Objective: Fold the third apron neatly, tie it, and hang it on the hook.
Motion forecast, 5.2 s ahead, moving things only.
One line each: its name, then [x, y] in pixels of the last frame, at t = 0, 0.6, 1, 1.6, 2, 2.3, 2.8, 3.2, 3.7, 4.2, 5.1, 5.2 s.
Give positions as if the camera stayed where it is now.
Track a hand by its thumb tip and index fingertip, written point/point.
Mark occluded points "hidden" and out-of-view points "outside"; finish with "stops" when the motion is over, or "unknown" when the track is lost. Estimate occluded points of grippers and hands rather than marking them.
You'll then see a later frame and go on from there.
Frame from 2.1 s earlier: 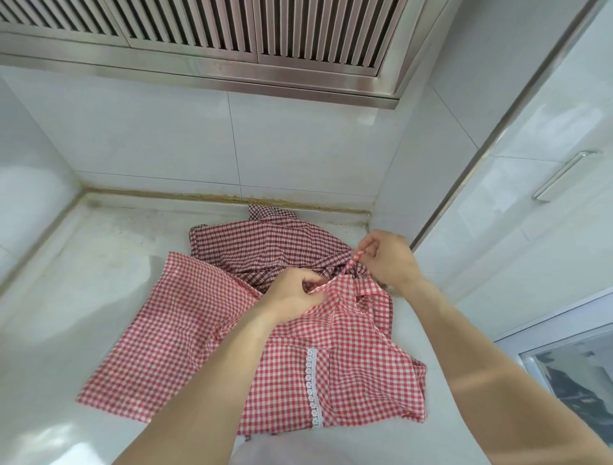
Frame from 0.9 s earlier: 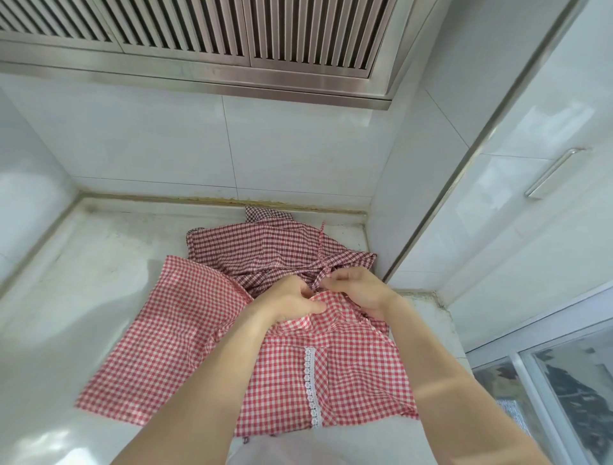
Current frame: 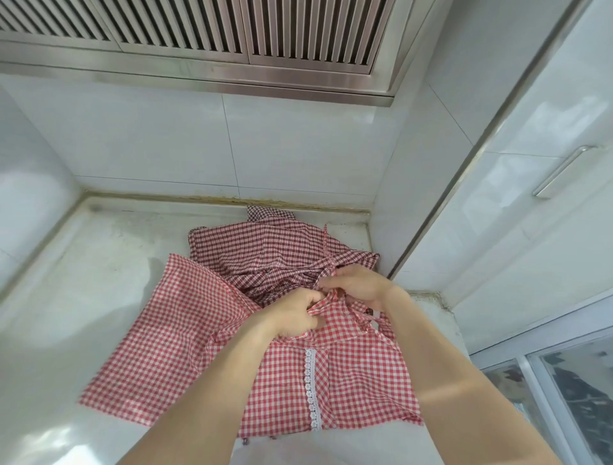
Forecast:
red and white gingham apron: [278, 361] [278, 351] [282, 344] [277, 345] [277, 343] [278, 340] [281, 341] [281, 342] [266, 343] [242, 347] [214, 365] [215, 364]
left hand: [329, 321]/[331, 309] [323, 290]/[320, 290] [322, 277]/[310, 268] [290, 279]/[286, 287] [281, 273]/[273, 283] [280, 271]/[279, 279] [284, 270]/[280, 278] [242, 287]/[233, 288] [130, 288]/[111, 293] [98, 285]/[92, 282] [180, 366]/[162, 327] [194, 378]/[170, 332]
right hand: [317, 282]/[324, 296] [348, 167]/[351, 161] [338, 263]/[340, 264] [317, 289]/[318, 274] [322, 287]/[320, 270] [327, 290]/[335, 278] [330, 268]/[338, 270] [343, 271]/[348, 266] [360, 271]/[368, 277] [368, 287]/[374, 285] [303, 291]/[310, 298] [299, 294]/[308, 302]

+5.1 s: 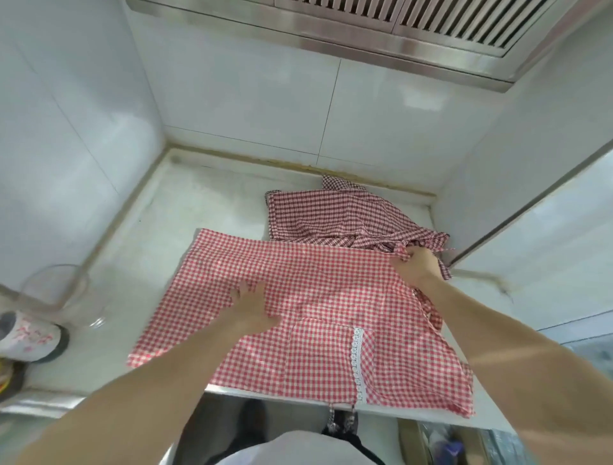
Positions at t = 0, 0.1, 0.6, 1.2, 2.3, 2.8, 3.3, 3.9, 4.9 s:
red and white gingham apron: [308, 314] [307, 314] [312, 312] [316, 309] [332, 312] [332, 311] [337, 303] [341, 301] [360, 299]
left hand: [278, 312]/[257, 277] [288, 324]/[262, 283] [372, 323]/[347, 270] [362, 336]/[346, 278] [383, 335]/[382, 286] [443, 349]/[450, 334] [440, 331]/[432, 334] [493, 396]/[481, 366] [489, 399]/[478, 366]
right hand: [394, 259]/[399, 265] [390, 261]/[397, 269] [388, 267]/[400, 273] [516, 279]/[510, 273] [555, 326]/[545, 327] [499, 361]/[499, 342] [501, 339]/[506, 341] [530, 341]/[544, 337] [557, 315]/[568, 310]

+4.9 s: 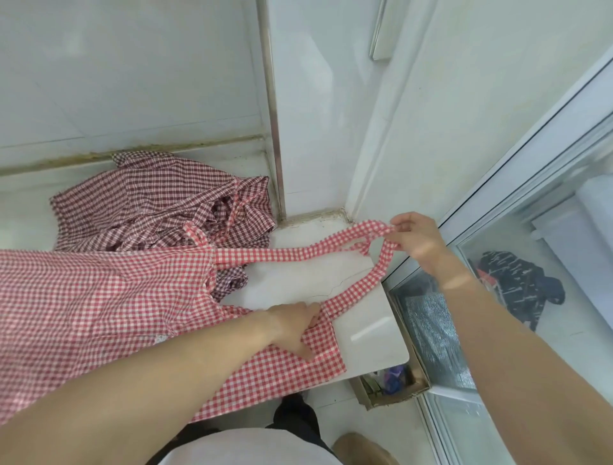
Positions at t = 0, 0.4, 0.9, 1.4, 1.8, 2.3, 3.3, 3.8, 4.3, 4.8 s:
red and white gingham apron: [115, 312] [100, 301] [107, 287] [199, 347] [194, 352] [196, 348] [199, 342] [196, 345] [199, 345] [195, 349]
left hand: [318, 356]/[319, 319] [276, 262]/[280, 238] [254, 254]/[253, 231] [338, 237]/[327, 233] [323, 209]/[308, 205] [359, 207]/[352, 195] [363, 190]/[348, 196] [342, 201]/[340, 194] [362, 195]/[362, 205] [353, 223]/[341, 229]
right hand: [386, 234]/[394, 226] [360, 256]/[370, 228] [382, 232]/[377, 228] [370, 216]/[373, 220] [372, 208]/[376, 214] [357, 230]/[356, 205] [351, 225]/[354, 215] [347, 228]/[353, 217] [349, 233]/[355, 222] [363, 215]/[366, 218]

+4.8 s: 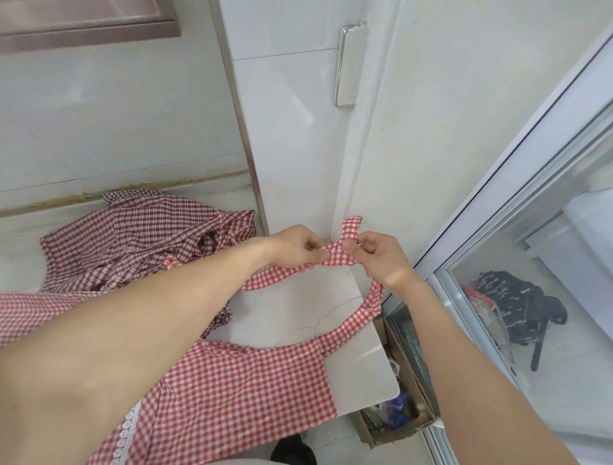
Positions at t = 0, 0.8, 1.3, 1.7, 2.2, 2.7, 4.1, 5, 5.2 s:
red and white gingham apron: [172, 393] [135, 398] [132, 397] [174, 405] [143, 406] [73, 386] [67, 413] [20, 452] [25, 417]
left hand: [333, 254]/[322, 261] [245, 266]/[234, 280] [265, 263]/[248, 276] [316, 262]/[303, 267] [257, 251]/[256, 240] [141, 335]/[133, 329] outside/[38, 448] outside outside
right hand: [343, 246]/[346, 248] [347, 270]/[360, 281] [357, 263]/[354, 268] [361, 240]/[362, 255] [379, 263]/[381, 245] [214, 388]/[209, 366] outside/[185, 437] [173, 429]/[195, 401] [176, 360]/[195, 348]

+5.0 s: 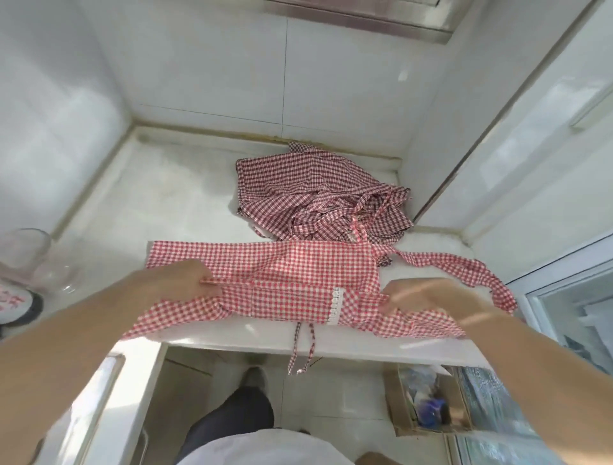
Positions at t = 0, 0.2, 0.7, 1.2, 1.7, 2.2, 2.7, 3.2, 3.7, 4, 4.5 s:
red and white gingham apron: [297, 286] [295, 267] [298, 262] [294, 259] [289, 261] [287, 261] [289, 259] [282, 258] [260, 258] [263, 260] [275, 257]
left hand: [222, 292]/[208, 299] [211, 261]/[192, 259] [208, 240]/[204, 239] [230, 270]/[219, 259] [201, 260]/[193, 240] [167, 222]/[164, 228] [166, 221]/[157, 223] [235, 262]/[225, 242] [225, 258]/[211, 237] [308, 282]/[288, 251] [317, 280]/[292, 250]
right hand: [375, 313]/[375, 306] [371, 272]/[372, 271] [365, 247]/[381, 256] [288, 274]/[295, 253] [285, 275]/[309, 251] [284, 279]/[306, 252] [285, 279]/[307, 251] [290, 275]/[300, 248] [327, 282]/[348, 262] [352, 284]/[359, 263] [384, 260]/[383, 269]

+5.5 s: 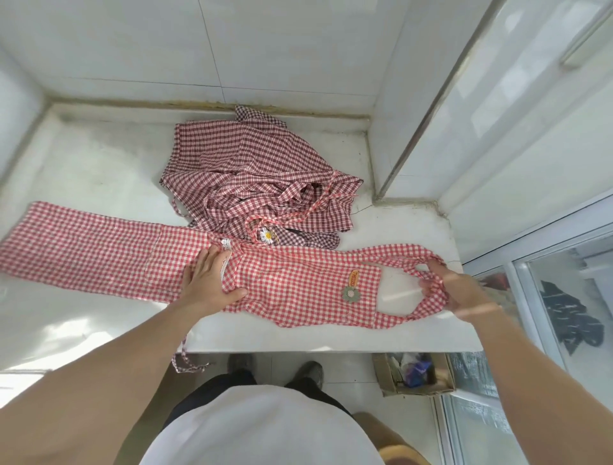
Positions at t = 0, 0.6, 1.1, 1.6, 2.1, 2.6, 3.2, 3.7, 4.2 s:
red and white gingham apron: [201, 268] [205, 269] [209, 272] [210, 269] [216, 264] [211, 272] [213, 272] [223, 272] [224, 272]
left hand: [246, 289]/[228, 249] [250, 293]/[227, 251] [254, 300]/[229, 252] [326, 276]/[325, 261] [350, 259]/[346, 252] [264, 264]/[247, 248] [264, 298]/[223, 255] [281, 296]/[254, 251] [282, 297]/[255, 253]
right hand: [422, 267]/[421, 277] [448, 295]/[447, 299] [450, 274]/[453, 274] [440, 282]/[439, 280] [446, 285]/[445, 286] [447, 295]/[452, 289] [478, 299]/[473, 295] [491, 285]/[487, 277] [452, 270]/[455, 260]

